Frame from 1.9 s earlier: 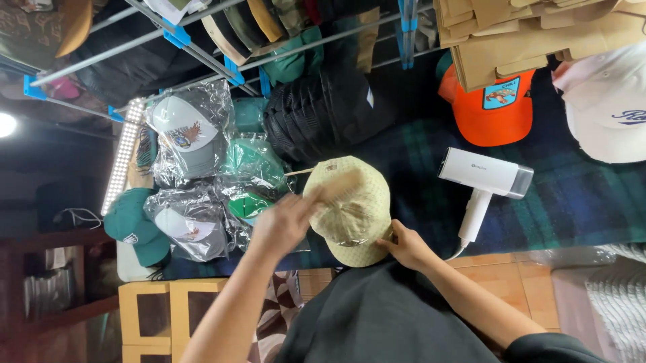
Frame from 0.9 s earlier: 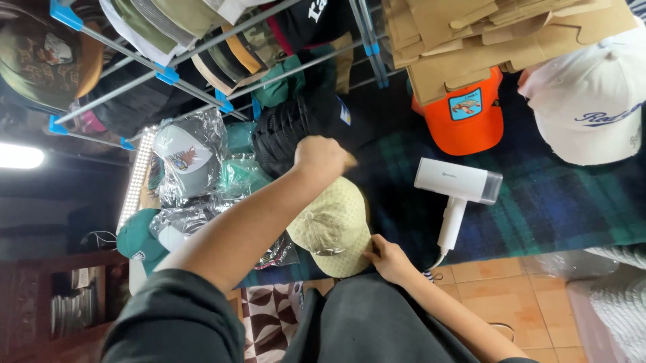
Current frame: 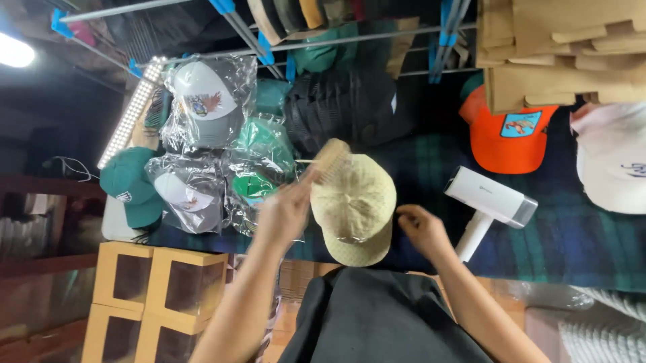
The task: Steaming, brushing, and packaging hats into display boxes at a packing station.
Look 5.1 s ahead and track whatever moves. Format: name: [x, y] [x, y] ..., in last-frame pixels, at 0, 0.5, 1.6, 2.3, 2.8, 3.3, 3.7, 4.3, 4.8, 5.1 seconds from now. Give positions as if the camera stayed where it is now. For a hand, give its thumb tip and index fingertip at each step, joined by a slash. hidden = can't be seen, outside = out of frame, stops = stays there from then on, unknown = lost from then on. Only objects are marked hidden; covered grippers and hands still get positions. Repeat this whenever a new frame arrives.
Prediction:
wooden hat brush: [323, 166] [299, 186] [316, 251] [383, 275] [349, 284] [299, 230] [332, 256] [313, 192] [374, 202] [398, 213]
left hand: [313, 193]/[320, 176] [300, 203]/[300, 184] [326, 273]/[315, 253] [391, 293]/[384, 277] [352, 297]/[348, 308] [316, 252]/[296, 241] [346, 280]/[328, 263] [312, 224]/[314, 206] [341, 205]/[346, 198] [368, 202]/[372, 196]
right hand: [400, 221]/[396, 211] [345, 139]/[339, 133] [319, 166]/[315, 162] [316, 195]/[311, 190] [324, 192]/[314, 188] [323, 188]/[311, 181] [326, 178]/[318, 176] [395, 222]/[404, 200] [373, 247]/[397, 226] [371, 245]/[392, 227]

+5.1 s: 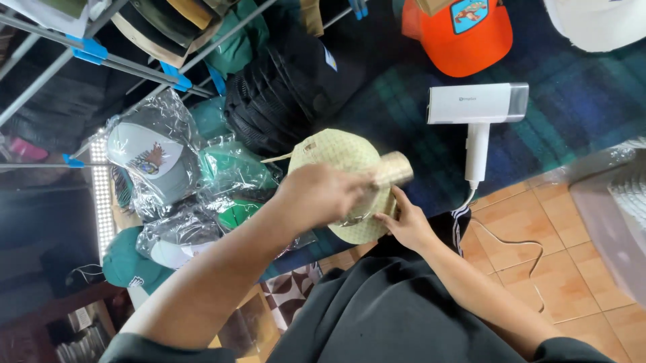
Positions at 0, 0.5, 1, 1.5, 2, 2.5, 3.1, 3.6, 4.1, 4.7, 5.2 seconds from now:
wooden hat brush: [382, 173] [393, 144] [398, 150] [287, 142] [291, 218] [319, 249] [351, 182] [358, 166] [344, 139] [410, 173] [414, 216]
left hand: [346, 178]/[348, 169] [385, 155]/[377, 155] [383, 157]/[372, 151] [277, 165]/[277, 150] [293, 237]/[293, 222] [321, 269]/[318, 251] [303, 247]/[303, 232] [329, 226]/[323, 211] [334, 217]/[336, 211] [331, 220]/[337, 223] [333, 222]/[341, 221]
right hand: [376, 215]/[388, 187] [379, 217]/[384, 194] [380, 219]/[390, 215] [384, 216]/[396, 213] [386, 213]/[391, 209] [380, 217]/[384, 211] [348, 210]/[344, 203] [388, 186]/[374, 164] [384, 149]/[374, 133] [430, 198]/[430, 173] [426, 244]/[427, 219]

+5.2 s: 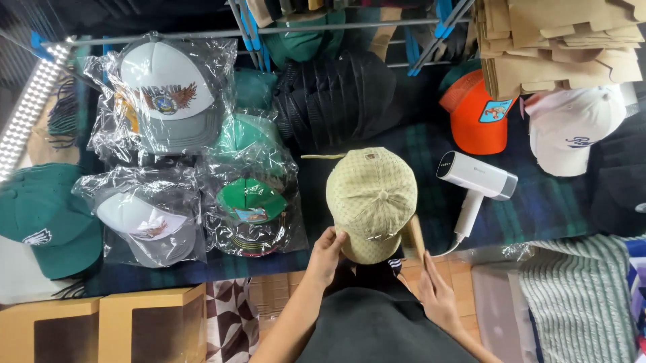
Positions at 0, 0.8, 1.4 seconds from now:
wooden hat brush: [419, 247] [451, 236] [420, 208]
left hand: [343, 232]/[347, 234] [346, 232]/[347, 236] [335, 224]/[324, 215]
right hand: [421, 275]/[423, 253] [453, 263]/[457, 248] [442, 191]/[433, 186]

